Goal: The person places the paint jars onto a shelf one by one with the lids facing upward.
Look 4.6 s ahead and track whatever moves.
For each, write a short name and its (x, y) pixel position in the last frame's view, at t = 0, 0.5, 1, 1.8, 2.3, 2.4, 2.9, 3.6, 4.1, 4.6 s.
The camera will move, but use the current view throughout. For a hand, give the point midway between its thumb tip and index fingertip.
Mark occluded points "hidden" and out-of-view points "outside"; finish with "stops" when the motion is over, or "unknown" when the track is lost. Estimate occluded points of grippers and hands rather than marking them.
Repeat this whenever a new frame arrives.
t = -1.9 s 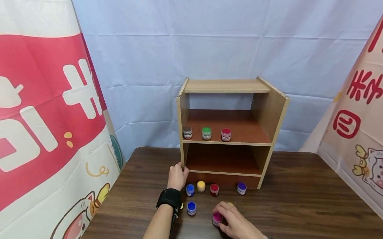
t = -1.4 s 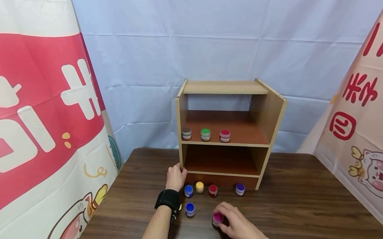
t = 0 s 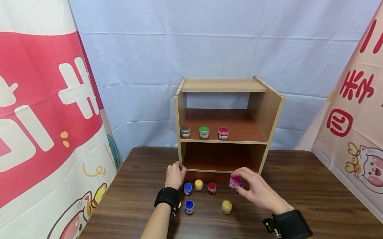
magenta paint jar: (235, 182) (239, 173) (242, 164) (247, 147) (248, 139) (247, 139) (244, 137) (242, 135) stops
right hand: (237, 183) (241, 174) (244, 164) (249, 147) (250, 139) (250, 138) (247, 135) stops

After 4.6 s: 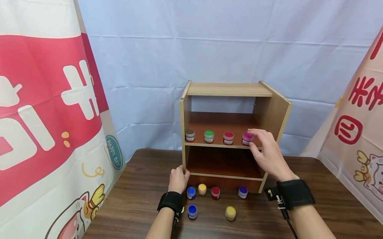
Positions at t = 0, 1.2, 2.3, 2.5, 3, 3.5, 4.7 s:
dark blue paint jar: (192, 212) (192, 212) (196, 214) (197, 214) (202, 213) (218, 201) (264, 159)
right hand: (253, 138) (197, 202) (197, 214) (197, 215) (203, 212) (218, 201) (265, 157)

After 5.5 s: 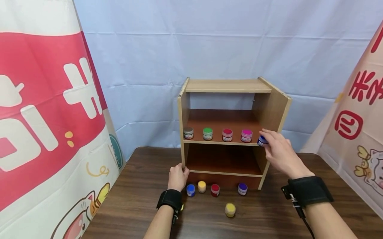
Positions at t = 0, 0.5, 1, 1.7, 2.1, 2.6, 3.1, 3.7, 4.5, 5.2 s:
right hand: (265, 138) (265, 137) (265, 135) (265, 137) (265, 137) (265, 137) (277, 138) (273, 163) (264, 165) (264, 166)

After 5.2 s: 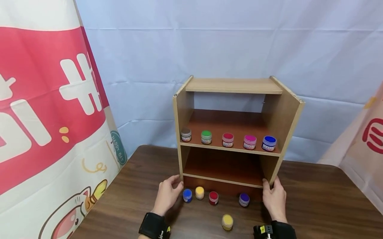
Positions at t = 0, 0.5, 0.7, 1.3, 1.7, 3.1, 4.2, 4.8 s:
lighter blue paint jar: (187, 195) (187, 195) (187, 196) (188, 197) (187, 192) (189, 170) stops
left hand: (186, 179) (192, 193) (192, 195) (194, 197) (193, 191) (195, 171) stops

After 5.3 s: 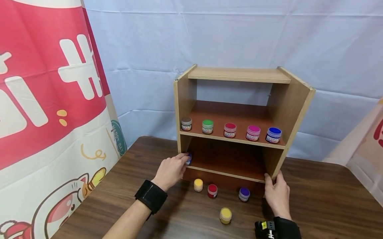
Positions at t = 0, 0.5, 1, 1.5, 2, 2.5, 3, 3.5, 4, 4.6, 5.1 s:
orange-yellow paint jar: (198, 185) (198, 185) (198, 185) (200, 185) (200, 188) (200, 190) (198, 191) (197, 192) (198, 184) (205, 167) hidden
left hand: (192, 162) (198, 165) (202, 179) (206, 185) (206, 189) (206, 191) (206, 193) (205, 194) (206, 186) (212, 167) (213, 165)

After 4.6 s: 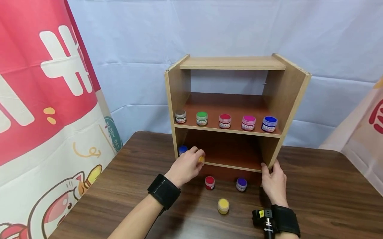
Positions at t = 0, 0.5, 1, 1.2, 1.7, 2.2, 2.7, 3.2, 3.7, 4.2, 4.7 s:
left hand: (208, 160) (209, 158) (209, 158) (209, 157) (209, 156) (210, 155) (209, 155) (209, 156) (209, 155) (214, 162) (217, 177)

